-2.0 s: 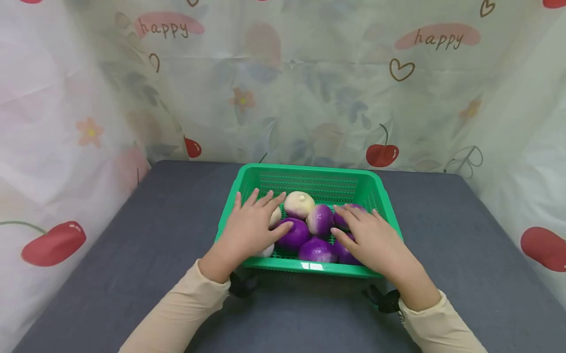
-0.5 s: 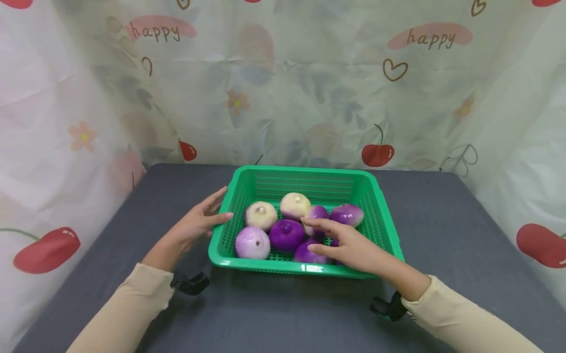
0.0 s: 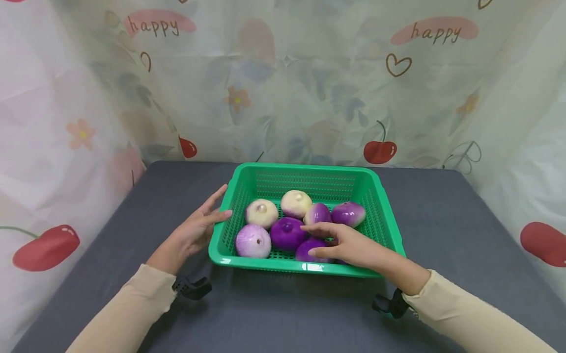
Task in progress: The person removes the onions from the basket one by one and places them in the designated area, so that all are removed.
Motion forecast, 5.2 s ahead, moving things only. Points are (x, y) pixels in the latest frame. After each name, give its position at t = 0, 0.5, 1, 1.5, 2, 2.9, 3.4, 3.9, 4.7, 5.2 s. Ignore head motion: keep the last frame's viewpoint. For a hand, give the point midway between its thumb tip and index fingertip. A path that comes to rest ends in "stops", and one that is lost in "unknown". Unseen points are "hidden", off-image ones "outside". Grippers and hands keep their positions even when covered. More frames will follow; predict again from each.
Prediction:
purple onion: (313, 252) (312, 252) (311, 244) (349, 210) (403, 177) (409, 188) (401, 203) stops
right hand: (303, 238) (304, 245) (306, 241) (345, 209) (398, 176) (402, 187) (393, 201) stops

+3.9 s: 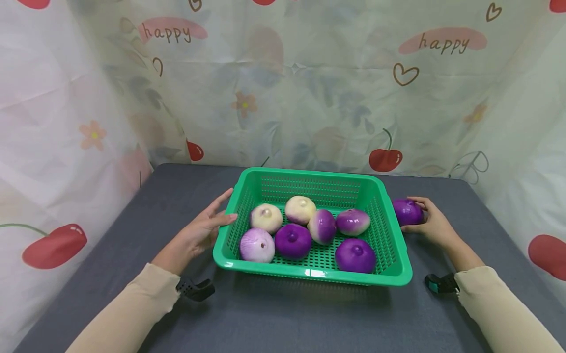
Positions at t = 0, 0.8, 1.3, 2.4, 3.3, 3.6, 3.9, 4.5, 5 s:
purple onion: (356, 257) (356, 257) (356, 257) (356, 257) (356, 257) (342, 257) (335, 258) stops
right hand: (399, 211) (399, 210) (400, 212) (378, 194) (338, 236) (334, 243) (330, 250) (325, 254) (325, 254)

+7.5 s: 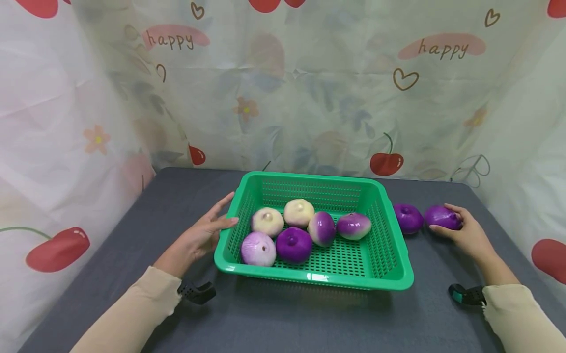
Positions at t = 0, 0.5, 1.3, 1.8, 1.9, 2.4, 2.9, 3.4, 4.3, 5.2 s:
right hand: (433, 212) (431, 212) (431, 211) (432, 196) (430, 190) (395, 160) (337, 163) (295, 203) (288, 228) (293, 252)

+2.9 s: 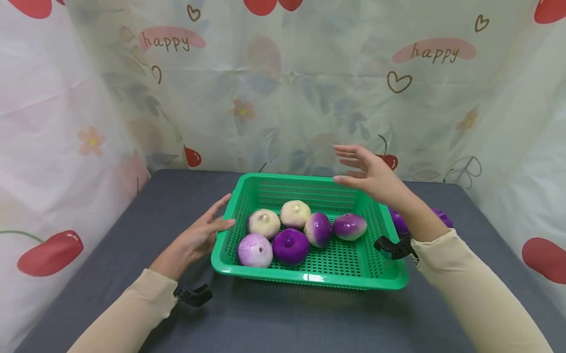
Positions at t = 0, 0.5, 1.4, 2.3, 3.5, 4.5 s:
purple onion: (290, 246) (290, 246) (290, 246) (295, 256) (349, 187) (456, 193)
right hand: (333, 165) (292, 204) (285, 229) (290, 253) (345, 183) (451, 184)

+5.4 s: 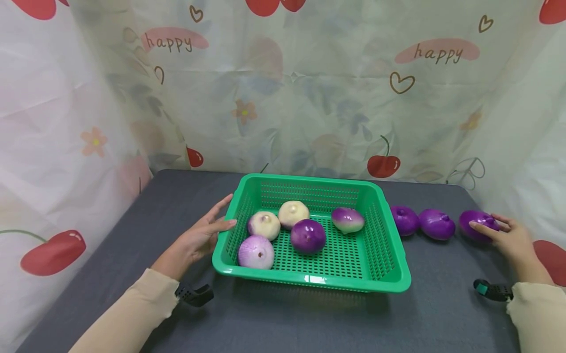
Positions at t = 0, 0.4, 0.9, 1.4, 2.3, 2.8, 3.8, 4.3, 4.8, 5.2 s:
right hand: (477, 216) (473, 218) (471, 219) (470, 219) (476, 210) (443, 160) (305, 190) (294, 209) (295, 218) (300, 231)

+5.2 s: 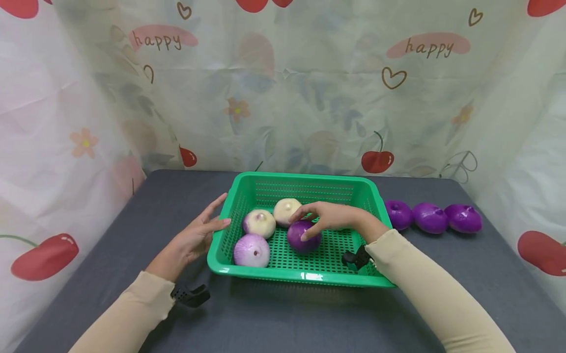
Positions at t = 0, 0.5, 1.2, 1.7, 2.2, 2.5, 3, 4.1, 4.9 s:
purple and cream onion: (303, 236) (305, 245) (303, 220) (331, 191) (372, 191) (393, 197) (425, 211) (415, 240) (408, 245)
right hand: (295, 229) (299, 240) (298, 217) (329, 186) (365, 186) (387, 194) (416, 207) (407, 236) (397, 241)

